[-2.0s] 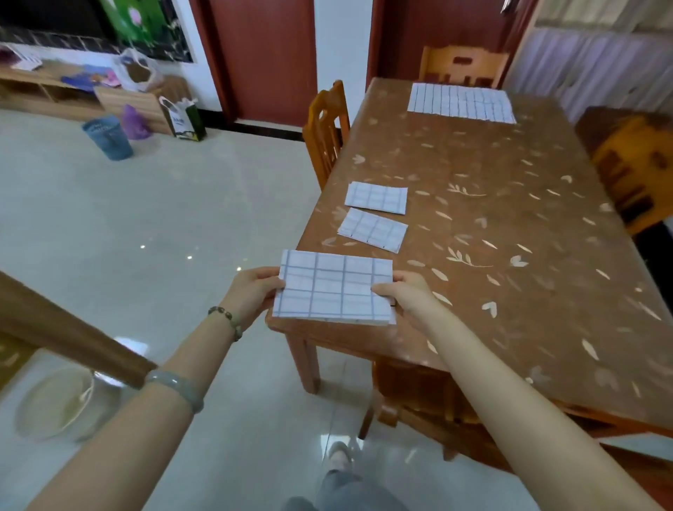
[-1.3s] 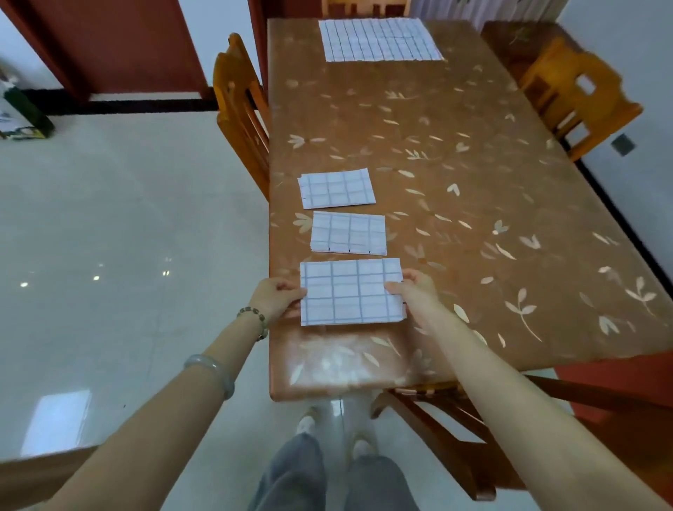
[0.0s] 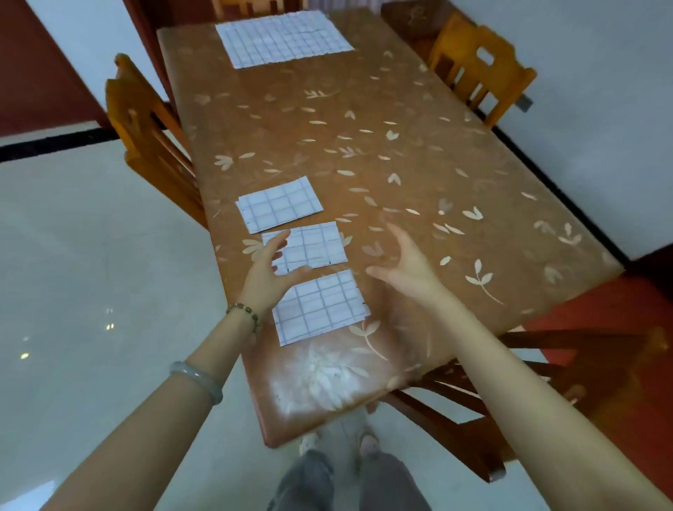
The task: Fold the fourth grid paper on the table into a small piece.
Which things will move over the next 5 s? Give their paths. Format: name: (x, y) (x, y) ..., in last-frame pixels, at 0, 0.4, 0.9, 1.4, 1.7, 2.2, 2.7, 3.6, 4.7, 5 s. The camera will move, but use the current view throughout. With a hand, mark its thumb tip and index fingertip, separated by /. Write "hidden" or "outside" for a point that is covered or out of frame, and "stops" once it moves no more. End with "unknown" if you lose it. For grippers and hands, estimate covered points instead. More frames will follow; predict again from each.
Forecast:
left hand: (311, 266)/(290, 232) (529, 288)/(517, 219) outside outside outside outside outside outside outside outside
right hand: (367, 271)/(387, 223) (590, 299)/(661, 254) outside outside outside outside outside outside outside outside

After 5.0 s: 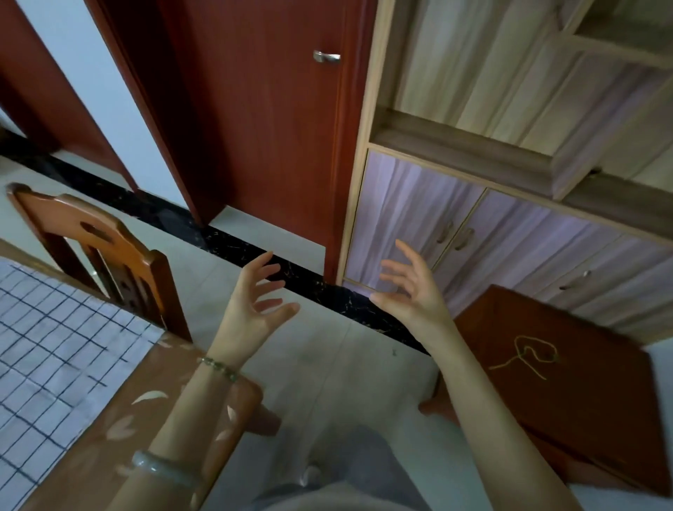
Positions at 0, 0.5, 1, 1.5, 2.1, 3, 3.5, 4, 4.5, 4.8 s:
white grid paper: (53, 369) (53, 369) (53, 369) (53, 369) (53, 369) (53, 369) (12, 368) (11, 365) outside outside
left hand: (298, 302)/(272, 251) (270, 195)/(236, 168) (207, 158)/(157, 146) (84, 151)/(16, 149) outside (28, 359)/(31, 407) (76, 406)/(90, 429) (36, 420)/(61, 413) outside outside
right hand: (369, 295)/(393, 242) (314, 177)/(313, 141) (234, 137)/(212, 111) (96, 128)/(57, 97) outside outside (27, 330)/outside (37, 331)/outside outside outside

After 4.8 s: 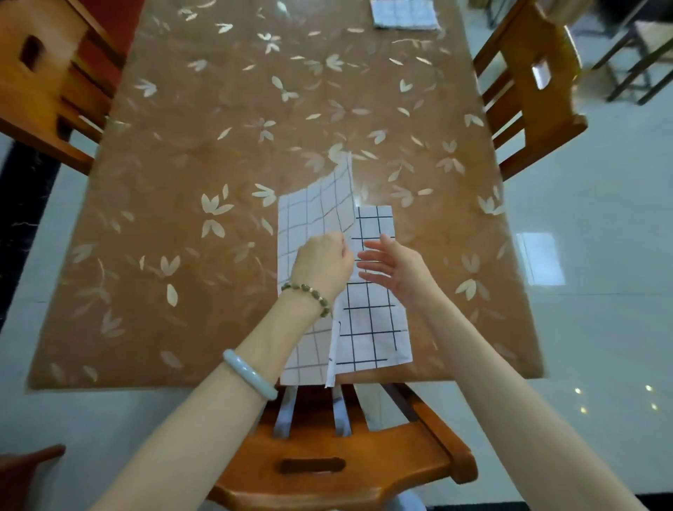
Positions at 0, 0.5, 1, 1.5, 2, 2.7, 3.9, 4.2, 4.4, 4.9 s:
white grid paper: (336, 282) (344, 287) (347, 290) (345, 287) (332, 288) (325, 290) (320, 297) (327, 311) stops
left hand: (340, 242)/(337, 257) (311, 278)/(306, 270) (298, 278)/(281, 276) (291, 276)/(287, 268) (280, 260)/(293, 247) (258, 260)/(268, 254) (266, 246)/(266, 244) (291, 286)/(273, 258) (311, 315)/(303, 278) (278, 301)/(250, 289)
right hand: (378, 238)/(364, 248) (381, 278)/(390, 287) (394, 278)/(400, 273) (396, 290)/(400, 263) (388, 288)/(390, 257) (385, 262)/(379, 239) (387, 252)/(392, 254) (370, 281)/(377, 253) (342, 317)/(346, 282) (334, 268)/(333, 259)

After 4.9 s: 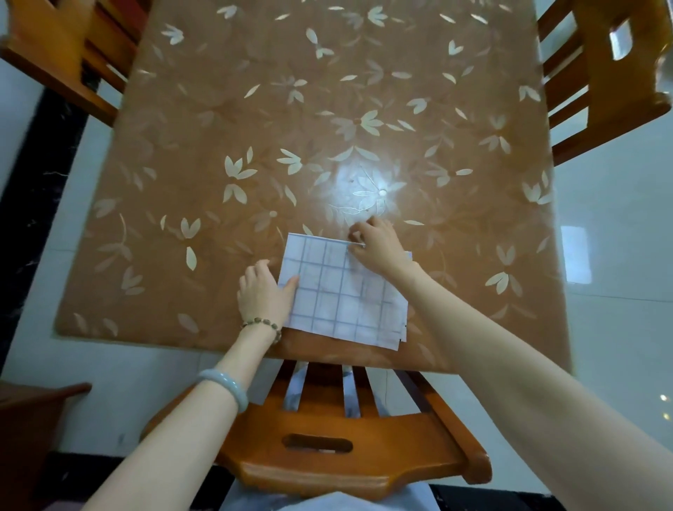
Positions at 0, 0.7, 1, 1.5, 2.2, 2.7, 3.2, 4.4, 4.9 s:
white grid paper: (343, 291) (326, 272) (339, 250) (335, 263) (325, 259) (347, 252) (464, 303) outside outside
left hand: (295, 275)/(266, 260) (260, 232)/(284, 244) (298, 245)/(300, 237) (300, 253)/(298, 245) (299, 251)/(297, 231) (304, 263)/(302, 238) (411, 294)/(416, 270) outside outside
right hand: (355, 246)/(355, 236) (362, 233)/(357, 220) (382, 220)/(371, 211) (389, 241)/(387, 235) (372, 243)/(371, 242) (396, 271)/(398, 268) (520, 340)/(521, 336) outside outside

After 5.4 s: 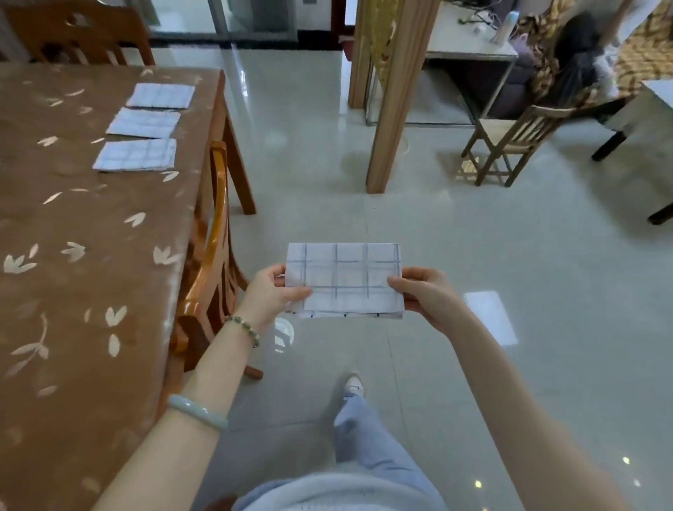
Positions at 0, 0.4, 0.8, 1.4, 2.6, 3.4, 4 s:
white grid paper: (344, 279) (344, 178) (301, 117) (244, 64) (169, 44) (166, 66) (167, 70)
left hand: (312, 293)/(306, 274) (320, 187)/(309, 173) (281, 126)/(271, 118) (229, 77)/(220, 73) (169, 64)/(166, 63) (185, 75)/(183, 70) (192, 84)/(163, 96)
right hand: (389, 283)/(385, 284) (381, 175)/(378, 178) (332, 112)/(330, 115) (268, 54)/(266, 55) (157, 8)/(159, 20) (166, 61)/(164, 64) (192, 80)/(163, 78)

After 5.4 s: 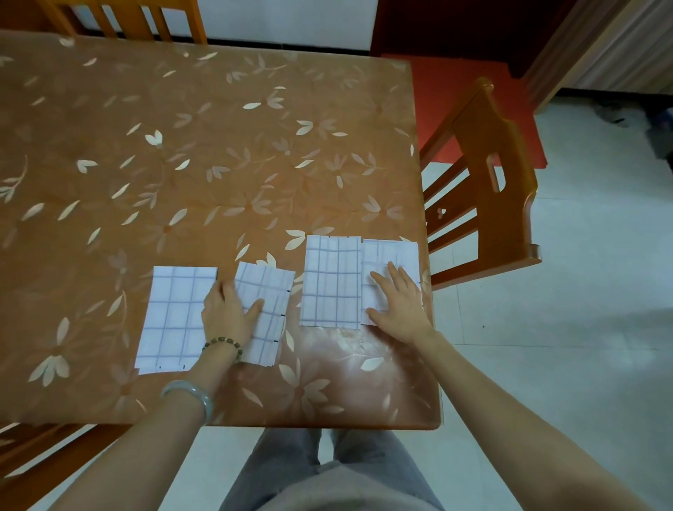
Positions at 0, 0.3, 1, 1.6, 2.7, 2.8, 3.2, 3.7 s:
white grid paper: (331, 281) (331, 281) (331, 281) (334, 311) (330, 351) (332, 352) (331, 352) (324, 359)
white grid paper: (391, 280) (389, 281) (392, 281) (395, 312) (393, 359) stops
white grid paper: (260, 313) (261, 302) (274, 277) (274, 313) (261, 331) (262, 331) (265, 334) (262, 350)
left hand: (261, 300)/(233, 283) (261, 292)/(243, 271) (283, 286)/(276, 259) (312, 367)/(309, 342) (323, 380)/(318, 348) (327, 380)/(321, 347) (276, 350)/(269, 323) (234, 336)/(217, 312)
right hand: (368, 307)/(374, 270) (376, 310)/(380, 278) (351, 312)/(355, 282) (342, 356)/(344, 321) (370, 367)/(382, 330) (371, 364)/(384, 328) (327, 368)/(326, 330) (312, 369)/(313, 328)

